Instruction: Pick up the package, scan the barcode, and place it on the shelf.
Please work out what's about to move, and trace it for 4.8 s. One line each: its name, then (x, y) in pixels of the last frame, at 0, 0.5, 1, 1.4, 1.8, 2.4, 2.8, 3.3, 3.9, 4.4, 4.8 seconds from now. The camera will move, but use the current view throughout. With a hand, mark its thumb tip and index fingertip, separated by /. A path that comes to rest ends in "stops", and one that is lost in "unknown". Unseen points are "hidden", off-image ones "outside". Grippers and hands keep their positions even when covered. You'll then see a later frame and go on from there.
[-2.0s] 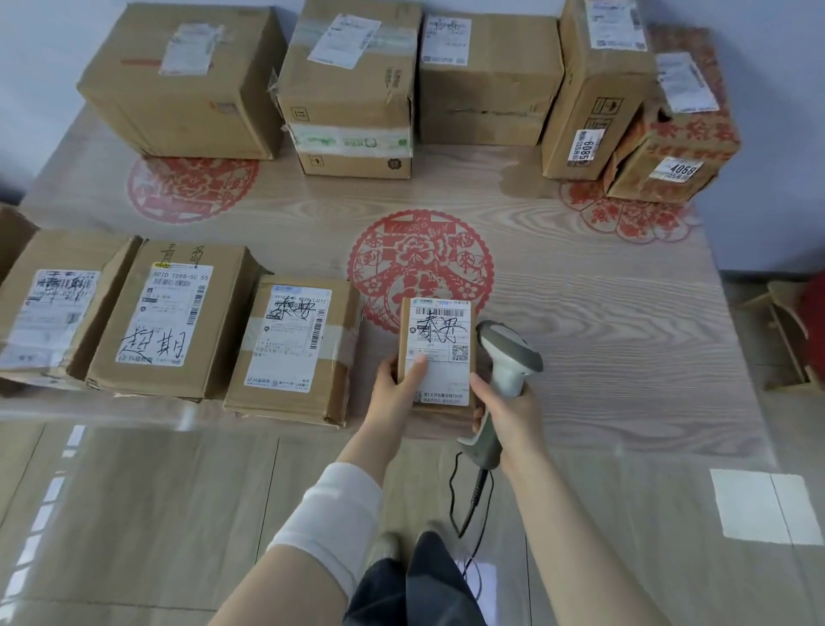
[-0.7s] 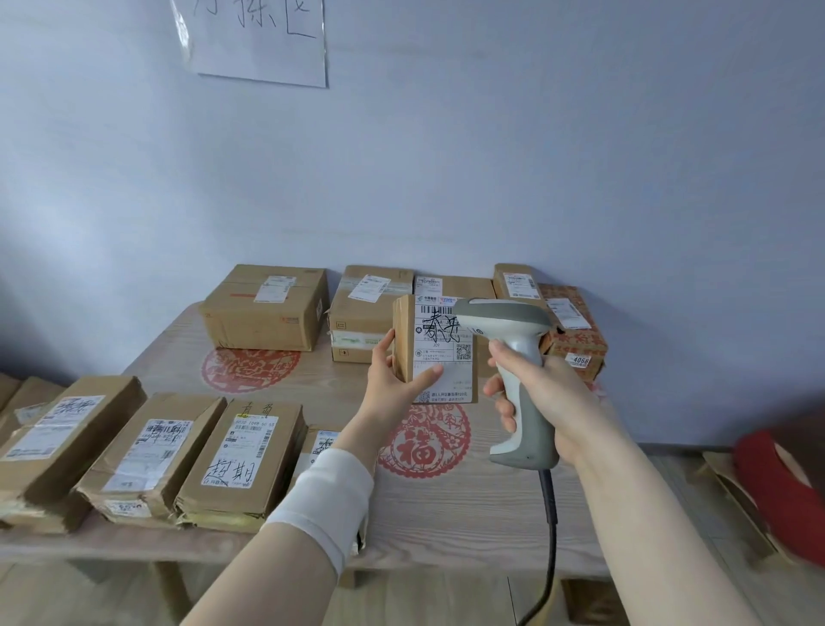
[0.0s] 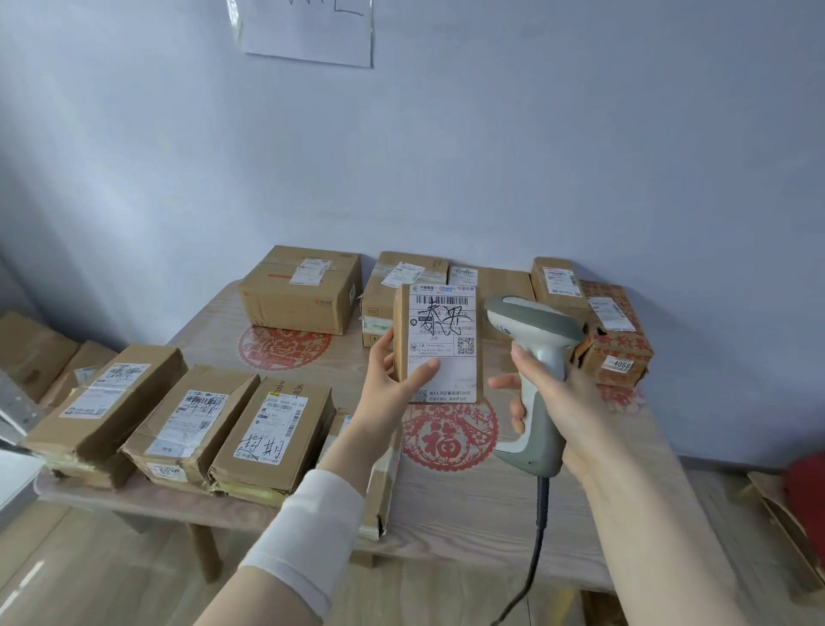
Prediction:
gray corded barcode scanner: (539, 374) (295, 414) outside outside outside outside outside outside outside outside outside
small cardboard box with white label: (438, 343) (272, 373) outside outside outside outside outside outside outside outside hidden
left hand: (439, 362)/(397, 326) (177, 419)/(193, 389) outside outside outside unknown
right hand: (506, 347)/(501, 351) (259, 402)/(269, 396) outside outside outside outside outside outside outside outside outside

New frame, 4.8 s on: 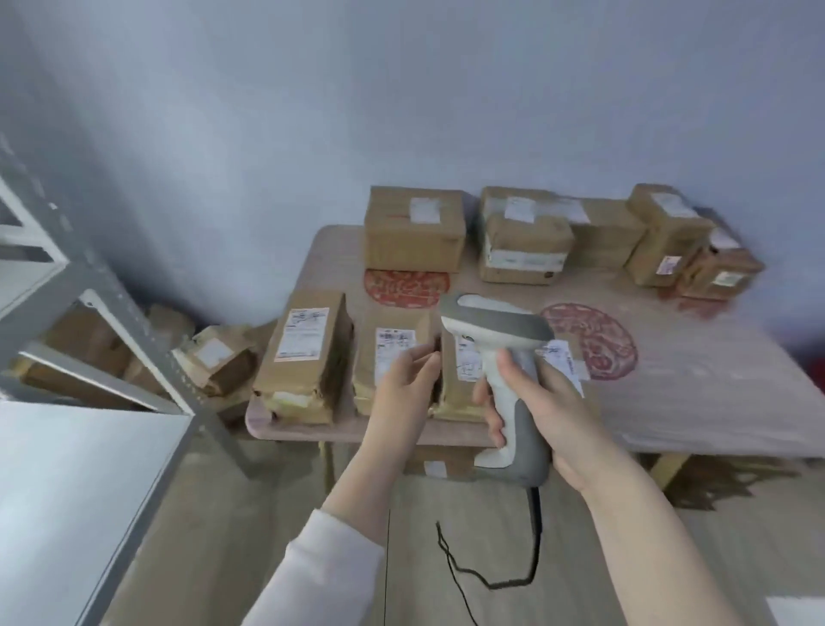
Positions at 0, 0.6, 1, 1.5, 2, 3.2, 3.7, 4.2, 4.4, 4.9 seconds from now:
gray corded barcode scanner: (509, 377) (711, 338) (647, 369) (634, 390) (710, 322) outside (822, 210) (639, 284) (504, 365) outside
taped cardboard box with 5144 sticker: (562, 365) (562, 365) (557, 381) (568, 384) (630, 315) (673, 206) (672, 205) (554, 297) (405, 420) hidden
left hand: (438, 355)/(438, 345) (565, 320)/(545, 317) (551, 361)/(515, 358) (557, 383)/(532, 396) (639, 328)/(581, 323) (679, 229)/(617, 194) (683, 224)/(605, 199) (543, 328)/(458, 321) (337, 487)/(284, 447) unknown
right hand: (490, 353)/(476, 383) (694, 318)/(682, 327) (632, 356)/(633, 356) (618, 384)/(620, 385) (689, 318)/(693, 314) (818, 186)/(821, 222) (799, 188)/(773, 206) (635, 279)/(595, 270) (501, 370)/(441, 346) outside

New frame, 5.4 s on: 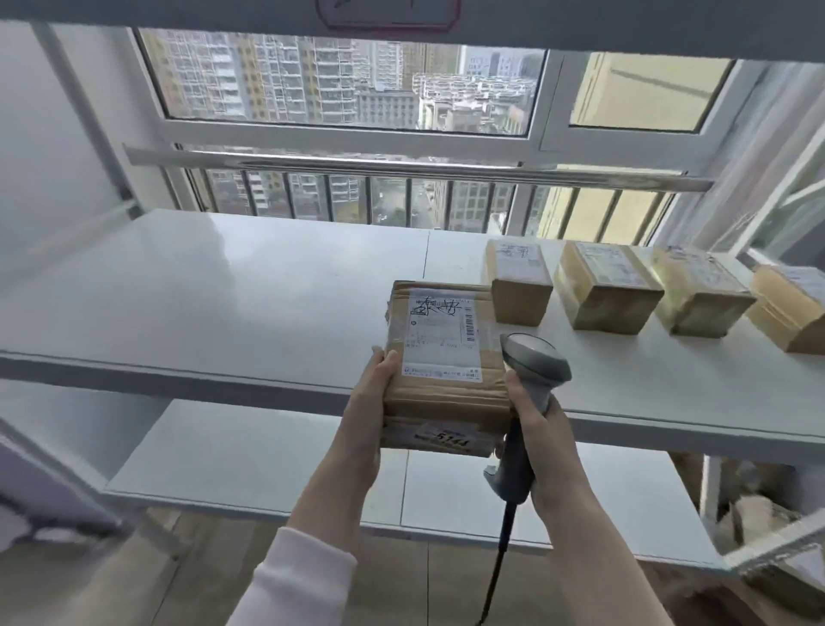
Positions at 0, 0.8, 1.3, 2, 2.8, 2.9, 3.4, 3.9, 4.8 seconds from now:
gray corded barcode scanner: (526, 403) (494, 344) (509, 315) (525, 297) outside outside hidden hidden hidden
taped cardboard box with 5144 sticker: (442, 365) (403, 300) (416, 291) (418, 263) hidden hidden hidden hidden hidden
left hand: (398, 353)/(422, 351) (403, 290)/(386, 244) (430, 329)/(438, 274) (429, 292)/(435, 245) outside outside unknown
right hand: (504, 369)/(503, 382) (479, 308)/(476, 325) (495, 283)/(487, 296) (513, 268)/(507, 277) outside outside unknown

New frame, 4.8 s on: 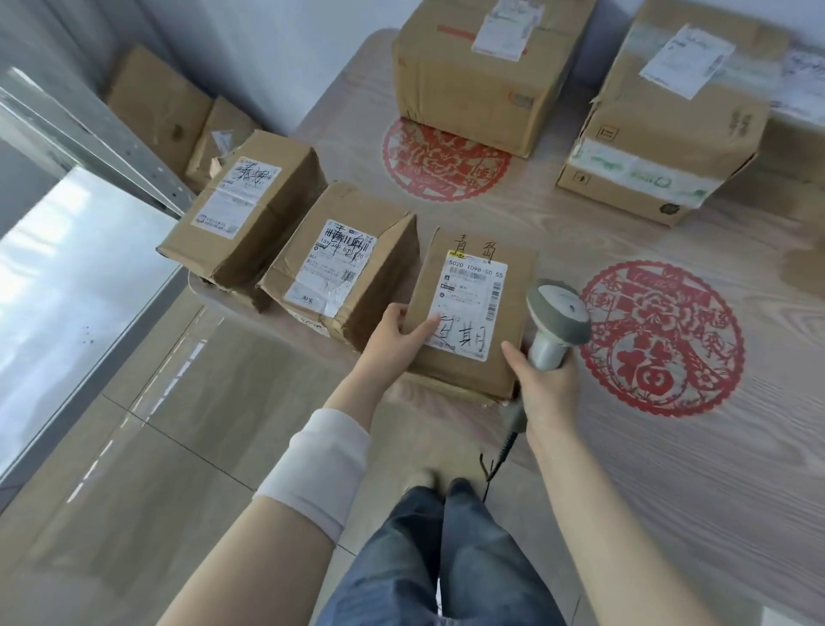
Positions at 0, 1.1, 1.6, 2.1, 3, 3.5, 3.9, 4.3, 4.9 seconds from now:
gray corded barcode scanner: (548, 346) outside outside outside outside outside outside outside outside
cardboard box with yellow-marked label and handwriting: (469, 314) (611, 122) (622, 82) (591, 91) outside outside outside outside hidden
left hand: (440, 311)/(421, 309) (556, 180)/(504, 89) (564, 149)/(500, 48) (527, 156)/(467, 58) outside outside outside outside unknown
right hand: (501, 343)/(527, 334) outside/(771, 160) outside/(792, 144) outside/(794, 111) outside outside outside outside outside

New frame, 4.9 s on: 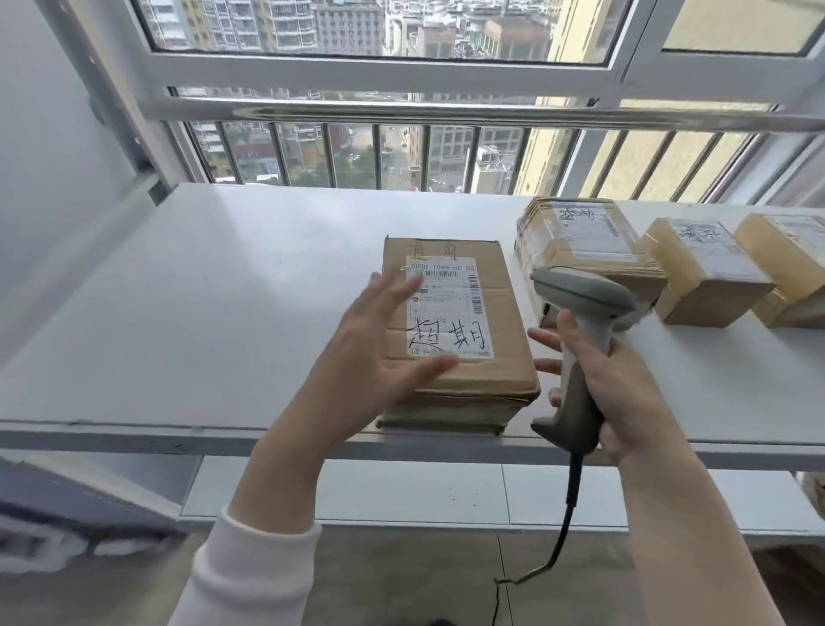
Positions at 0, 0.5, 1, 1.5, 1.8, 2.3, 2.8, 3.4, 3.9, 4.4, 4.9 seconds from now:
gray corded barcode scanner: (583, 351) (625, 291) (611, 259) (644, 293) outside hidden hidden hidden hidden outside hidden
cardboard box with yellow-marked label and handwriting: (454, 329) (451, 281) (443, 246) stops
left hand: (460, 358)/(427, 262) (469, 341)/(485, 262) (460, 293)/(475, 228) (501, 211)/(496, 184) (699, 330)/(721, 317) unknown
right hand: (560, 307)/(534, 329) (607, 251)/(586, 263) (590, 219)/(577, 236) (626, 261)/(608, 255) outside/(820, 413) unknown

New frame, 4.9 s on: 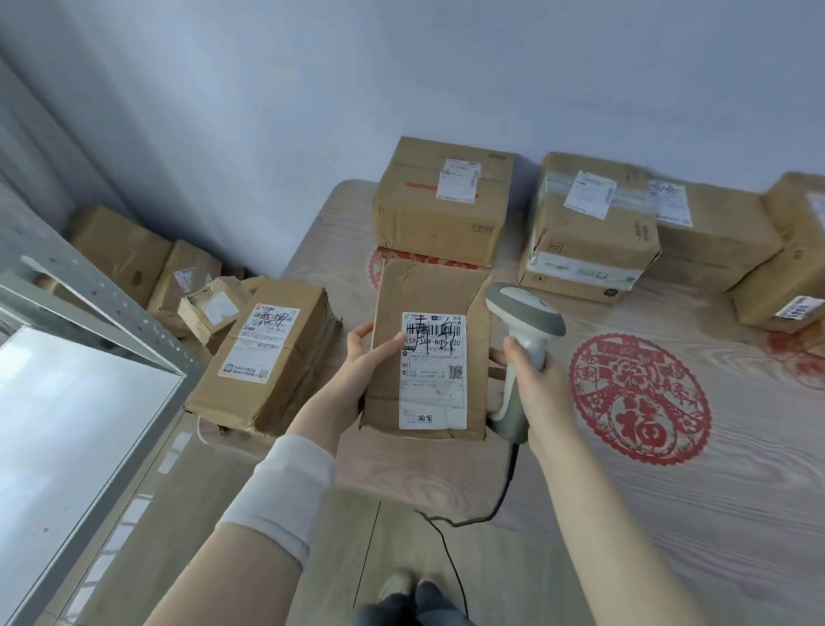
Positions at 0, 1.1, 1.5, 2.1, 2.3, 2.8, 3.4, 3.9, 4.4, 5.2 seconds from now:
gray corded barcode scanner: (521, 351) (579, 271) (583, 279) (471, 281) (259, 355) hidden hidden hidden hidden hidden
worn cardboard box with scribbled barcode label: (428, 350) (458, 197) (455, 195) (260, 239) (60, 357) hidden hidden hidden hidden hidden
left hand: (410, 339)/(379, 326) (428, 192)/(383, 150) (421, 192)/(375, 149) (188, 248)/(207, 228) outside/(49, 349) unknown
right hand: (505, 335)/(503, 341) (531, 231)/(534, 302) (531, 240)/(521, 291) (421, 258)/(436, 280) (185, 382)/(231, 333) unknown

